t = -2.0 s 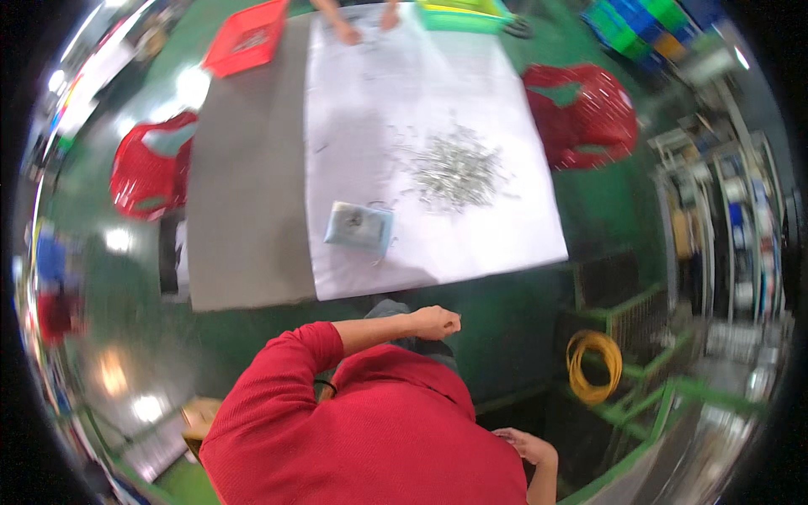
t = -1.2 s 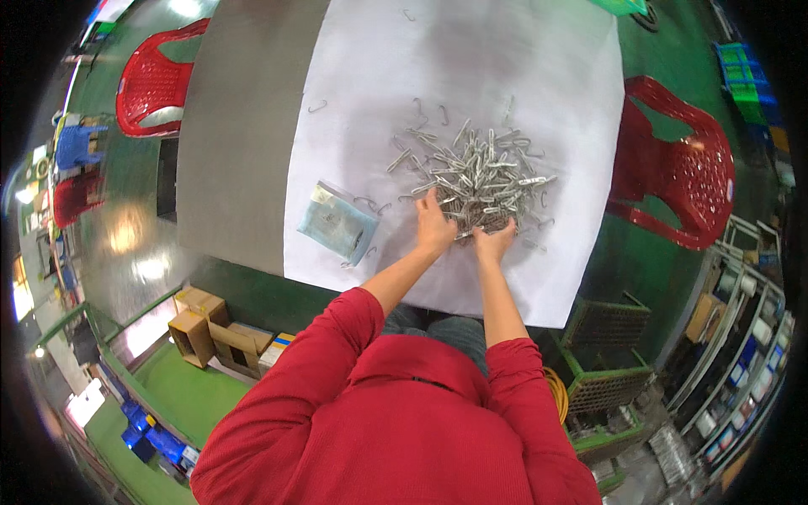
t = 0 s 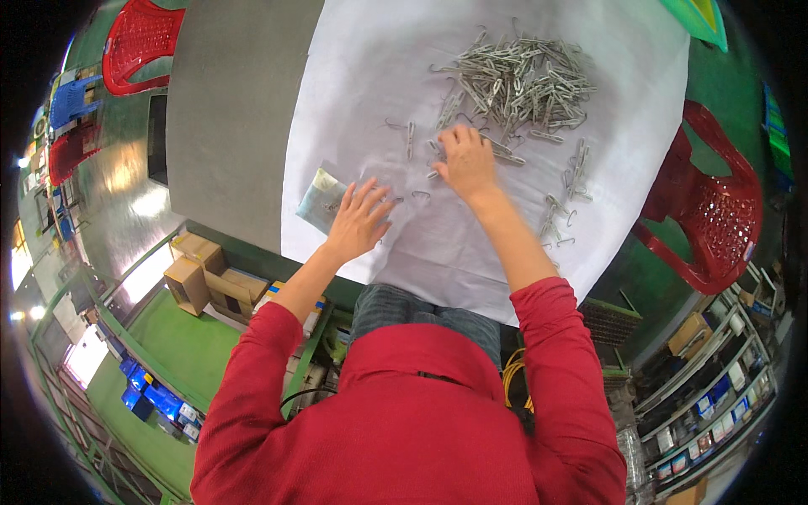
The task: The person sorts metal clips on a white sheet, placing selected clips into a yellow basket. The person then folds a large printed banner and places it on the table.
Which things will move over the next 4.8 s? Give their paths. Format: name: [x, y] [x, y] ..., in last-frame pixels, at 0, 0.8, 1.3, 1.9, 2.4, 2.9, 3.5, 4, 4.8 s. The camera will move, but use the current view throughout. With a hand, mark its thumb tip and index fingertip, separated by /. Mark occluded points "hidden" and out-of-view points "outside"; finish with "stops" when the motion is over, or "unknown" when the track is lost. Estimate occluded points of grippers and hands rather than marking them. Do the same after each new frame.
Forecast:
small wire hook: hidden hidden hidden hidden [675, 184] [668, 186] [641, 179] [601, 166] [601, 166]
left hand: [382, 211]/[386, 192] [433, 146]/[436, 135] [465, 189]/[474, 155] [471, 175]/[471, 154] [502, 194]/[505, 191] [539, 186]/[539, 187] [525, 200]/[525, 195] [538, 135]/[539, 126] [504, 170]/[506, 160]
right hand: [442, 152]/[447, 141] [508, 153]/[509, 149] [560, 149]/[574, 148] [603, 178]/[603, 171] [673, 195]/[674, 192] [671, 188]/[672, 182] [641, 183]/[644, 181] [555, 145]/[563, 141] [557, 144]/[553, 140]

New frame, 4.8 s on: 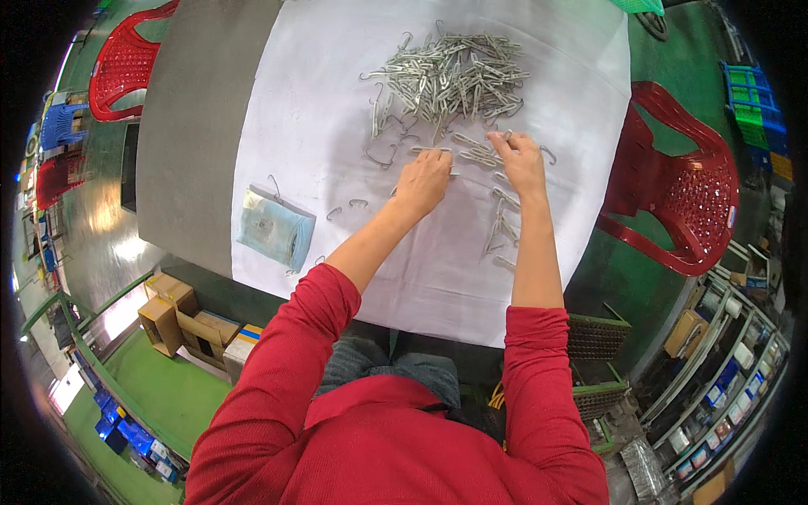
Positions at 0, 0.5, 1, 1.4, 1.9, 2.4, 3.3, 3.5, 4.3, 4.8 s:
handful of metal clips: hidden [416, 152] [403, 165] [394, 173] [393, 188] [505, 182] [485, 203] [480, 211] [328, 136] [262, 120]
handful of metal clips: hidden [469, 134] [481, 157] [509, 178] [466, 179] [539, 184] [548, 216] [545, 225] [387, 144] [264, 118]
left hand: [446, 175]/[447, 164] [427, 161]/[427, 159] [415, 161]/[416, 160] [406, 181]/[395, 172] [410, 179]/[412, 176] [507, 188]/[506, 175] [501, 217]/[482, 209] [495, 214]/[480, 217] [327, 125]/[329, 139] [306, 134]/[301, 112]
right hand: [493, 135]/[490, 134] [469, 141]/[474, 136] [484, 165]/[494, 157] [496, 169]/[496, 171] [461, 179]/[466, 177] [534, 191]/[541, 186] [538, 216]/[541, 221] [533, 228]/[535, 231] [365, 159]/[372, 163] [440, 152]/[447, 141]

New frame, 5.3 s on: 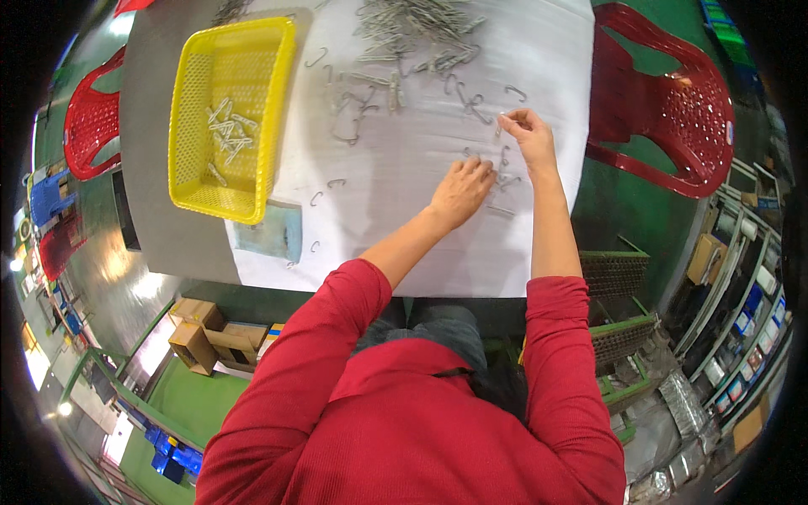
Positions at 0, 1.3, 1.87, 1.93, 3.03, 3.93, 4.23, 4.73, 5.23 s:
handful of metal clips: hidden [470, 189] [502, 110] [494, 100] [471, 173] [426, 42] [437, 29] [419, 25] [437, 21]
few metal clips: hidden hidden hidden hidden [366, 112] [341, 97] [352, 92] [220, 108] [224, 119]
left hand: [480, 189]/[486, 179] [442, 181]/[441, 194] [465, 154]/[454, 157] [440, 137]/[434, 139] [375, 104]/[364, 115] [344, 91]/[333, 91] [352, 92]/[341, 92] [231, 101]/[227, 104] [340, 98]/[329, 94]
right hand: [500, 120]/[506, 124] [480, 204]/[483, 193] [491, 93]/[484, 91] [476, 80]/[469, 81] [465, 169]/[473, 160] [395, 34]/[392, 33] [401, 14]/[397, 10] [383, 18]/[380, 18] [396, 20]/[400, 23]

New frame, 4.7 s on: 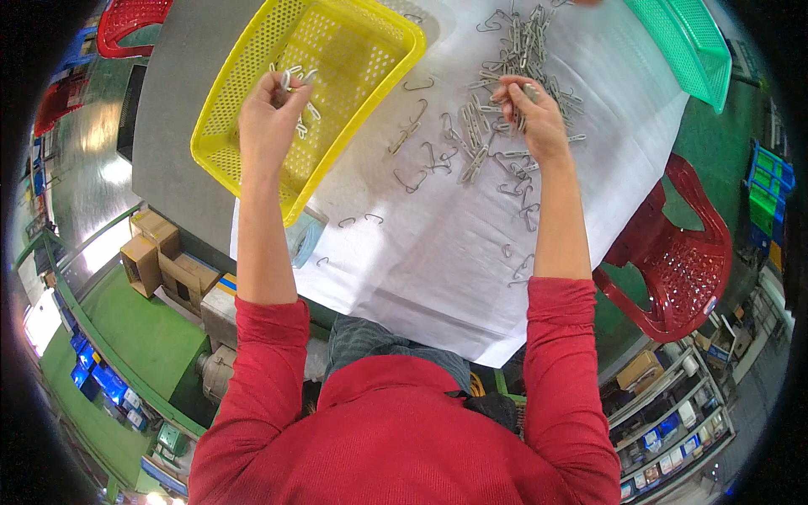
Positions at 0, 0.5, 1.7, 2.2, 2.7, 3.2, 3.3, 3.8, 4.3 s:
handful of metal clips: [524, 104] [545, 114] [469, 118] [539, 125] [411, 104] [276, 109] stops
few metal clips: hidden hidden [429, 156] [380, 138] [272, 102] hidden hidden hidden hidden
few metal clips: hidden hidden hidden hidden hidden hidden hidden [512, 164] [542, 165]
left hand: [316, 91]/[307, 88] [419, 139]/[411, 128] [427, 146]/[422, 150] [366, 115]/[380, 117] [266, 111]/[256, 89] [459, 152]/[468, 140] [457, 150]/[464, 140] [454, 151]/[454, 138] [469, 154]/[463, 140]
right hand: [508, 91]/[503, 85] [521, 106]/[521, 108] [476, 121]/[480, 120] [513, 114]/[516, 120] [407, 69]/[421, 56] [505, 117]/[500, 112] [496, 149]/[493, 143] [506, 166]/[508, 162] [532, 160]/[531, 164]

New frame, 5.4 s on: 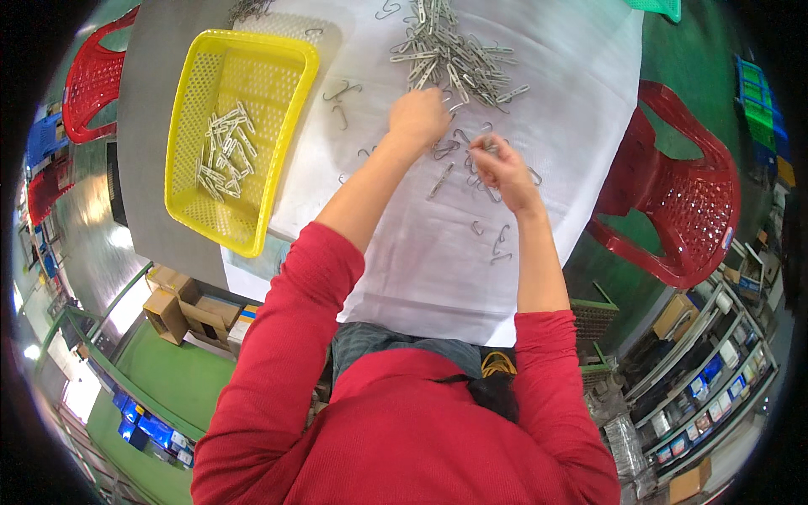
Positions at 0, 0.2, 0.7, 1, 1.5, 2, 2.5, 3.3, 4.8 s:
few metal clips: [448, 105] [397, 119] [208, 153] hidden hidden hidden hidden hidden hidden
few metal clips: [487, 146] [442, 179] [230, 137] hidden hidden hidden hidden hidden hidden
handful of metal clips: hidden hidden hidden hidden hidden [404, 90] [402, 110] [390, 112] [382, 106]
handful of metal clips: hidden hidden hidden hidden hidden hidden [487, 53] [511, 60] [473, 77]
left hand: [450, 118]/[438, 111] [425, 133]/[414, 133] [184, 149]/[167, 145] [245, 111]/[237, 95] [421, 72]/[414, 55] [411, 86]/[410, 86] [406, 106]/[409, 104] [387, 114]/[392, 101] [389, 95]/[390, 93]
right hand: [476, 161]/[473, 150] [450, 181]/[453, 171] [251, 133]/[260, 99] [464, 74]/[481, 52] [488, 106]/[488, 104] [494, 125]/[496, 105] [483, 57]/[485, 50] [509, 67]/[514, 63] [461, 78]/[473, 77]

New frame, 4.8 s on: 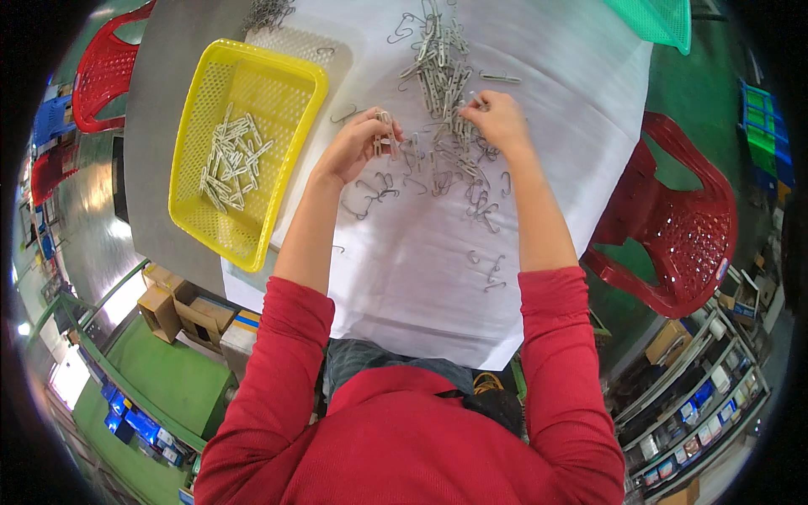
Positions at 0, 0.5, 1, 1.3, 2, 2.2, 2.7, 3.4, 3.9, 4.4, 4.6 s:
handful of metal clips: [385, 133] [412, 135] [408, 147] [399, 146] [435, 185] [325, 182] [235, 158] stops
handful of metal clips: [477, 104] [481, 144] [500, 152] [461, 151] [273, 111] [234, 158] stops
few metal clips: hidden hidden hidden hidden hidden hidden hidden [459, 100] [457, 113] [412, 107] [447, 80]
few metal clips: hidden hidden hidden hidden hidden hidden [470, 113] [534, 151] [525, 127] [536, 137] [492, 111]
left hand: [392, 125]/[394, 123] [421, 139]/[405, 135] [418, 156]/[400, 153] [412, 150]/[408, 153] [434, 198]/[425, 191] [323, 185]/[314, 176] [379, 101]/[373, 86] [469, 116]/[469, 108] [472, 123]/[460, 120] [421, 96]/[418, 100] [460, 90]/[457, 91]
right hand: [465, 109]/[477, 107] [471, 148]/[475, 147] [478, 152]/[476, 156] [454, 163]/[464, 157] [243, 144]/[257, 112] [299, 118]/[313, 80] [468, 124]/[474, 112] [548, 139]/[543, 133] [516, 124]/[523, 129] [537, 124]/[529, 123] [491, 125]/[493, 120]

